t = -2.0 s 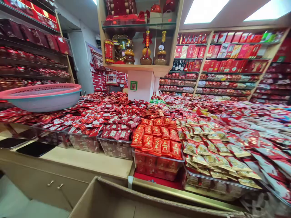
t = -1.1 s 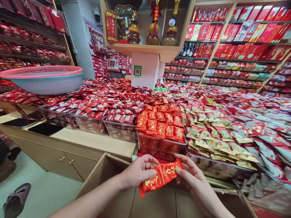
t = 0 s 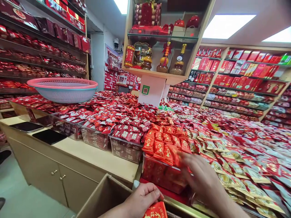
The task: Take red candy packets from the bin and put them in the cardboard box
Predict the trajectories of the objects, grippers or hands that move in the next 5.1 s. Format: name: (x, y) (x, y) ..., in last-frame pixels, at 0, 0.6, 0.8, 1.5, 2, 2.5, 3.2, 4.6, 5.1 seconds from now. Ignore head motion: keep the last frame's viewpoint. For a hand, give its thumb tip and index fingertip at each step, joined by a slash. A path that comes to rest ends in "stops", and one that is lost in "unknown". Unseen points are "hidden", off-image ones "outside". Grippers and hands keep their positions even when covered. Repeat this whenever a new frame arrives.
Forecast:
red candy packet with gold lettering: (175, 156) (159, 127) (162, 127) hidden hidden hidden hidden hidden hidden
red candy packet with gold lettering: (156, 212) (158, 206) (156, 208) (171, 200) (168, 195) (165, 166) (161, 137) hidden hidden
left hand: (162, 190)/(163, 200) (162, 194)/(163, 204) (161, 194)/(161, 203) (175, 204)/(170, 188) (171, 204)/(160, 193) (159, 182)/(160, 195) (162, 188)/(160, 197) (165, 186)/(170, 194) (172, 195)/(171, 199)
right hand: (182, 166)/(179, 164) (161, 131)/(162, 130) (165, 129)/(164, 129) (177, 191)/(175, 198) (171, 208)/(174, 195) unknown

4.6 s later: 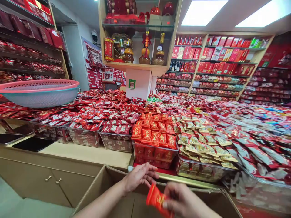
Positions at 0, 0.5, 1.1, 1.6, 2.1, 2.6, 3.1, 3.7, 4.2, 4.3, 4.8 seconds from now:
red candy packet with gold lettering: hidden (159, 175) (158, 169) (160, 178) (156, 178) (158, 178) (167, 174) (155, 122) (156, 125) hidden hidden
left hand: (151, 164)/(157, 170) (157, 169)/(158, 174) (155, 176)/(151, 170) (159, 185)/(157, 170) (159, 180)/(151, 177) (156, 174)/(152, 180) (153, 170)/(153, 180) (153, 172)/(152, 182) stops

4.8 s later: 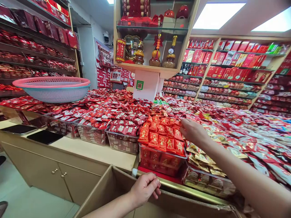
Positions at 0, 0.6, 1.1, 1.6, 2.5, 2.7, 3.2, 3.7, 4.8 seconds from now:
right hand: (182, 127)/(181, 128) (183, 137)/(183, 139) (188, 140)/(183, 139) (183, 140)/(178, 134) (184, 137)/(176, 132) (183, 135)/(178, 133) (168, 128)/(165, 129) (162, 129)/(157, 124) (164, 131)/(165, 131)

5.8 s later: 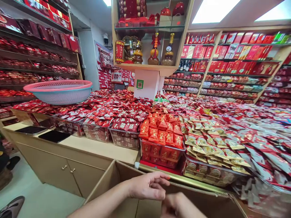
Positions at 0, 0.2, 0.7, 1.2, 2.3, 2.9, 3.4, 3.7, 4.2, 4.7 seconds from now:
red candy packet with gold lettering: hidden (173, 192) (171, 180) (149, 135) (155, 118) (157, 119) hidden hidden hidden hidden
left hand: (165, 195)/(171, 179) (175, 196)/(177, 183) (172, 183)/(173, 177) (149, 138)/(146, 131) (157, 116)/(155, 119) (160, 120)/(155, 121) (166, 129)/(165, 118) (168, 124)/(166, 114) (183, 135)/(181, 120) (183, 135)/(182, 126)
right hand: (160, 208)/(165, 211) (170, 176)/(172, 179) (171, 177)/(172, 180) (173, 172)/(172, 181) (168, 175)/(170, 181) (168, 176)/(170, 182) (168, 178)/(170, 183) stops

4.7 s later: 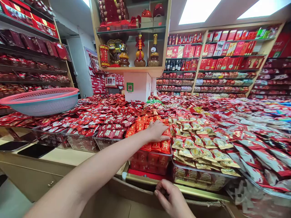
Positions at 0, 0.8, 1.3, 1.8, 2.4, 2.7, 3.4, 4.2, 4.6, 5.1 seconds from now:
red candy packet with gold lettering: hidden hidden hidden hidden (152, 186) (148, 192) (152, 189) (158, 140) (149, 127) (154, 130)
left hand: (171, 140)/(170, 130) (168, 144)/(167, 141) unknown
right hand: (158, 192)/(159, 196) (159, 191)/(160, 195) (158, 191)/(159, 195) (160, 187)/(160, 192) (157, 183)/(156, 188) (154, 187)/(154, 190) (154, 190)/(163, 174) (156, 145)/(154, 136) (151, 130)/(150, 128) (158, 138)/(157, 135)

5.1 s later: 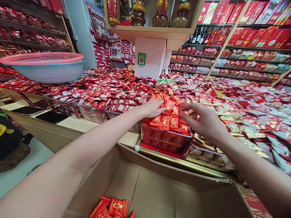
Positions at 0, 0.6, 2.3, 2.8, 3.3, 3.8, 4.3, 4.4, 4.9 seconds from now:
red candy packet with gold lettering: hidden hidden hidden hidden (167, 191) (164, 175) (156, 173) (156, 174) (175, 136)
left hand: (167, 109)/(164, 102) (169, 109)/(167, 104) (157, 193)/(164, 187) (151, 197)/(159, 192) (164, 201)/(168, 174) (165, 178)/(166, 169) (155, 165)/(153, 158) (154, 163)/(152, 157) (154, 136)/(152, 129)
right hand: (180, 115)/(179, 113) (193, 170)/(191, 172) unknown

